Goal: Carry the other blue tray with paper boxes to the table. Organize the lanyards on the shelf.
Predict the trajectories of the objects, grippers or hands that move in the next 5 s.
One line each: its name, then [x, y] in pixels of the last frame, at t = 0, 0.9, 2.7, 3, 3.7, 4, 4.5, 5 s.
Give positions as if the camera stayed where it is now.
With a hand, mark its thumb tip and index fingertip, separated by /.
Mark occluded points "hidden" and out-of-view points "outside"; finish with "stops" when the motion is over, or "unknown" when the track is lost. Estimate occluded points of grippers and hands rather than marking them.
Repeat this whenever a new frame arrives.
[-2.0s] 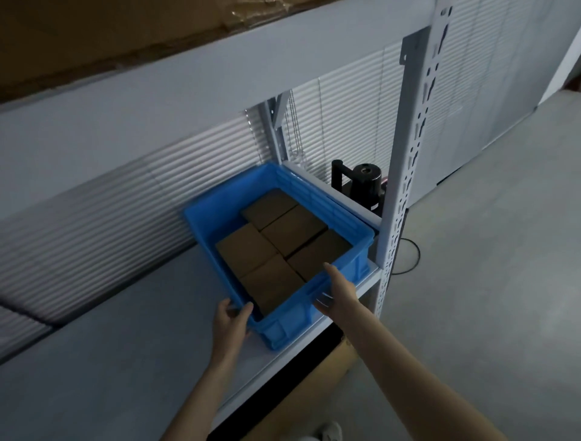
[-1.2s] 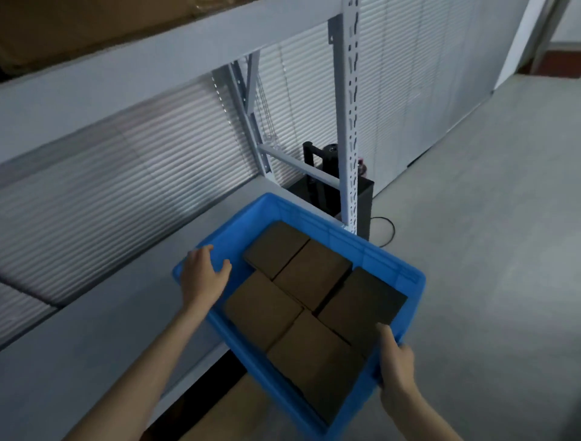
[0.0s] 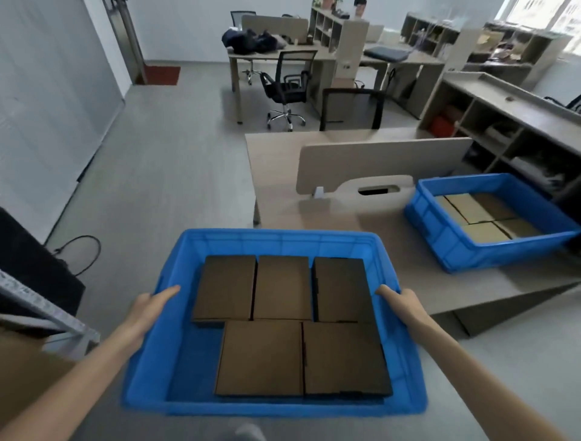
blue plastic tray with cardboard boxes: [277, 323] [370, 230] hidden hidden hidden hidden hidden hidden
left hand: [181, 289]/[175, 294] [298, 225]/[289, 240] unknown
right hand: [375, 291]/[380, 302] [419, 212]/[425, 218] unknown

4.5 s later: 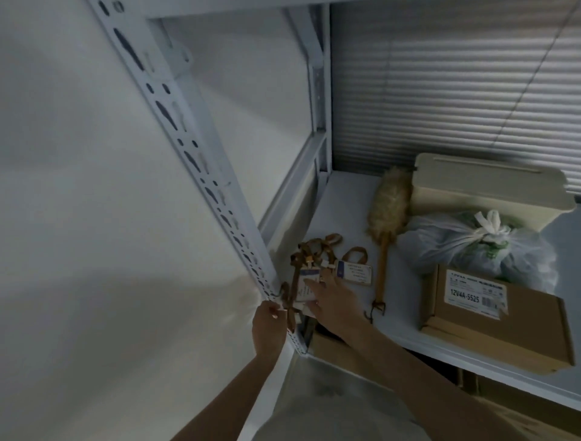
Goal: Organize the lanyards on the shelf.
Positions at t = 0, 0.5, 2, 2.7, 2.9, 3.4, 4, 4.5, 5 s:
bunch of brown lanyards with badge holders: [314, 271] [325, 272] [322, 276] [330, 276] [328, 280] [331, 279] [324, 285] [326, 280] [319, 282]
left hand: [279, 313]/[281, 310] [289, 294]/[290, 310] [298, 308]/[304, 304] [326, 280]/[323, 282] [311, 281]/[315, 281] [319, 272]/[318, 279] [311, 290]/[313, 285] [312, 281]/[319, 280] [330, 279]/[332, 279]
right hand: [309, 300]/[308, 280] [319, 308]/[321, 288] [332, 285]/[349, 265] [329, 290]/[332, 297] [357, 270]/[360, 276] [357, 251]/[360, 254] [327, 294]/[355, 274] [357, 265]/[355, 266] [334, 265]/[334, 261]

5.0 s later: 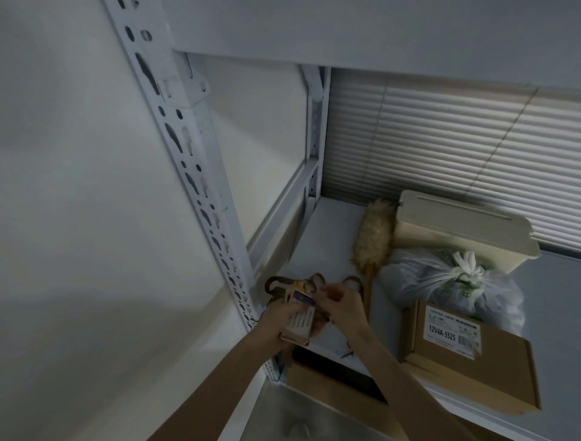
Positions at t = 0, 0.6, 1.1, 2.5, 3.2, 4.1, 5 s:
bunch of brown lanyards with badge holders: [301, 309] [291, 295] [302, 289] [314, 294] [320, 264] [324, 295] [325, 276]
left hand: [314, 309]/[316, 309] [284, 293]/[300, 278] [299, 285]/[311, 275] [302, 273]/[311, 274] [299, 284]/[301, 283] [296, 311]/[303, 308] [312, 298]/[295, 292]
right hand: [319, 294]/[319, 290] [311, 263]/[309, 255] [326, 258]/[317, 224] [326, 287]/[325, 244] [339, 214]/[331, 205] [344, 240]/[344, 237] [336, 291]/[335, 282]

